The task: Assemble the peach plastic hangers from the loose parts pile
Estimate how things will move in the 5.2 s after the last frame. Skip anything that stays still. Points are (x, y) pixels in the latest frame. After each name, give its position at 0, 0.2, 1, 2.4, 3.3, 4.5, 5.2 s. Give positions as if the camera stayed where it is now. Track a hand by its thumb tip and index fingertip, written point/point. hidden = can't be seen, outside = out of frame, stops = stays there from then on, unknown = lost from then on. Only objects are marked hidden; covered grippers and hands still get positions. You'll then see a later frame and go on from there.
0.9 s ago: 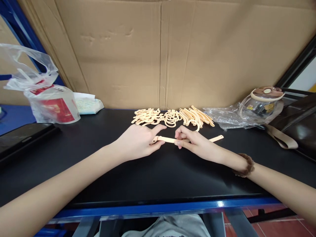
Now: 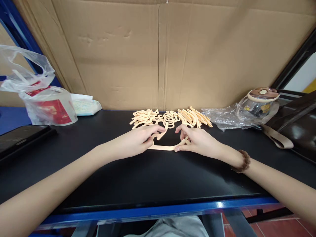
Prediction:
peach plastic folding hanger: (170, 148) (171, 150) (168, 155) (158, 157) (163, 156) (149, 141) (147, 141)
peach hanger end piece with clip: (160, 135) (164, 137) hidden (127, 151) (127, 149) (114, 150) (111, 150)
peach hanger end piece with clip: hidden hidden hidden hidden (190, 125) (188, 135) (200, 143)
left hand: (152, 140)/(166, 135) (163, 150)/(170, 135) (148, 143)/(156, 149) (134, 118)/(131, 120) (191, 133)/(186, 145) (181, 140)/(179, 144) (183, 139)/(181, 139)
right hand: (174, 150)/(176, 135) (173, 151)/(173, 132) (174, 158)/(171, 148) (173, 157)/(165, 150) (185, 120)/(180, 123) (187, 137)/(199, 142) (186, 135)/(195, 146)

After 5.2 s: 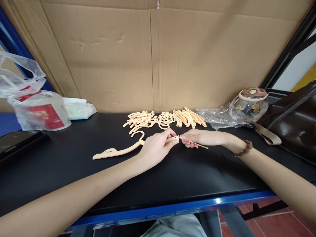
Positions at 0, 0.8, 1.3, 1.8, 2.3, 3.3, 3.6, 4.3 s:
peach plastic folding hanger: (141, 143) (140, 143) (141, 143) (158, 134) (159, 146) (164, 157) (142, 151) (126, 142)
peach hanger end piece with clip: (105, 154) (105, 155) (107, 155) (128, 154) (127, 154) (148, 151) (121, 153) (107, 145)
peach hanger end piece with clip: (194, 143) (179, 145) (185, 141) (186, 145) (183, 140) (151, 143) (129, 141) (114, 134)
left hand: (177, 140)/(176, 140) (177, 145)/(176, 145) (176, 145)/(176, 144) (176, 150)/(182, 148) (139, 163)/(155, 132) (158, 162)/(166, 143) (139, 155)/(142, 143) (125, 145)/(129, 132)
right hand: (179, 136)/(189, 147) (178, 151)/(183, 155) (181, 148)/(187, 147) (189, 138)/(188, 145) (180, 142)/(175, 145) (170, 155)/(164, 145) (173, 144)/(170, 144) (173, 146)/(170, 147)

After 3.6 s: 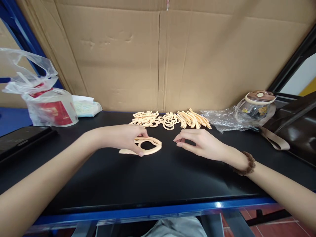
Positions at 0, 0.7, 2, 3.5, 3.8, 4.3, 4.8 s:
peach plastic folding hanger: (148, 150) (132, 141) (118, 134) stops
peach hanger end piece with clip: (128, 151) (114, 143) (109, 142) stops
peach hanger end piece with clip: (140, 140) (124, 133) (121, 131) stops
left hand: (144, 155)/(147, 142) (131, 144)/(134, 132) (167, 144)/(163, 148) (166, 147)/(160, 150) (159, 132)/(157, 135) (149, 128)/(149, 130) (158, 128)/(147, 137)
right hand: (179, 145)/(175, 144) (179, 147)/(175, 148) (184, 131)/(183, 132) (195, 121)/(195, 125) (195, 122)/(194, 125) (194, 123)/(193, 126) (191, 127)/(186, 120)

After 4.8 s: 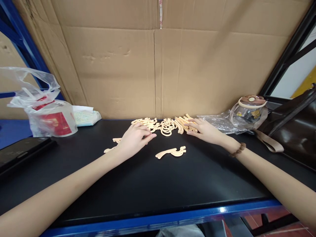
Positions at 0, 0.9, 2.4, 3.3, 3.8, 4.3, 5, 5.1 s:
curved peach hanger arm: hidden hidden (168, 132) (168, 141) stops
curved peach hanger arm: hidden hidden (168, 135) (168, 144) stops
left hand: (156, 135)/(146, 144) (155, 138)/(160, 135) (156, 135)/(153, 132) (157, 140)/(156, 139) (155, 144)/(153, 144) (157, 139)/(156, 139) (155, 145)/(158, 143) (155, 146)/(158, 143)
right hand: (188, 132)/(184, 125) (188, 130)/(187, 130) (183, 133)/(178, 130) (180, 143)/(178, 142) (180, 139)/(180, 139) (182, 143)/(181, 142) stops

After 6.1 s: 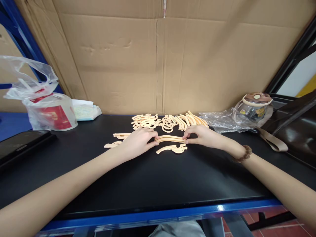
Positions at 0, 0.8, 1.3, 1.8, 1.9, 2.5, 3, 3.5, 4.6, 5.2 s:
curved peach hanger arm: (170, 137) (170, 138) (171, 138) (172, 138) (172, 138) (170, 138) (171, 138) (166, 132) (164, 145) (168, 148)
peach plastic hanger hook: hidden hidden (166, 121) (171, 126) (172, 125) (180, 128) (183, 118) (183, 119) (178, 129) (176, 134)
left hand: (159, 142)/(158, 143) (160, 141)/(159, 142) (161, 143)/(160, 141) (163, 134)/(163, 133) (165, 134)/(163, 138) (168, 139)/(169, 136) (158, 139)/(159, 139) (158, 130)/(157, 133) (176, 149)/(158, 153) (177, 152)/(169, 150)
right hand: (183, 142)/(183, 142) (177, 127)/(178, 128) (168, 122)/(170, 126) (180, 125)/(180, 132) (181, 124)/(180, 127) (177, 130)/(181, 138) (184, 124)/(184, 130) (183, 124)/(182, 131) (177, 135)/(175, 132) (175, 141)/(174, 140)

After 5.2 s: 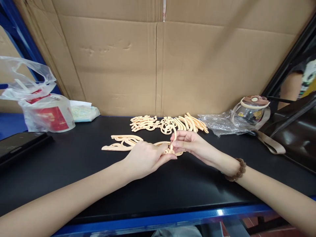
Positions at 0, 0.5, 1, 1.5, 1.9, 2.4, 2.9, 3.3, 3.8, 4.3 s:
curved peach hanger arm: (167, 151) (167, 153) (160, 147) (141, 143) (142, 141) (142, 150) (141, 150) (141, 146) (142, 148) (143, 154)
curved peach hanger arm: (163, 143) (163, 143) (165, 143) (167, 143) (173, 133) (175, 143) (175, 144) (173, 143) (176, 141) (178, 145)
peach plastic hanger hook: (174, 137) (173, 137) (177, 131) (155, 113) (155, 116) (165, 123) (163, 121) (160, 120) (166, 126) (168, 133)
left hand: (176, 155)/(168, 153) (176, 157)/(166, 152) (171, 146)/(165, 149) (159, 130)/(160, 123) (157, 127)/(161, 129) (162, 137)/(170, 135) (161, 139)/(166, 140) (160, 140)/(162, 145) (164, 141)/(167, 144) (162, 148)/(170, 148)
right hand: (173, 144)/(172, 143) (171, 145)/(173, 143) (171, 142)/(174, 141) (173, 144)/(171, 144) (178, 133)/(181, 141) (176, 146)/(175, 150) (176, 146)/(176, 149) (172, 144)/(175, 148) (175, 143)/(180, 144) (179, 150)/(180, 148)

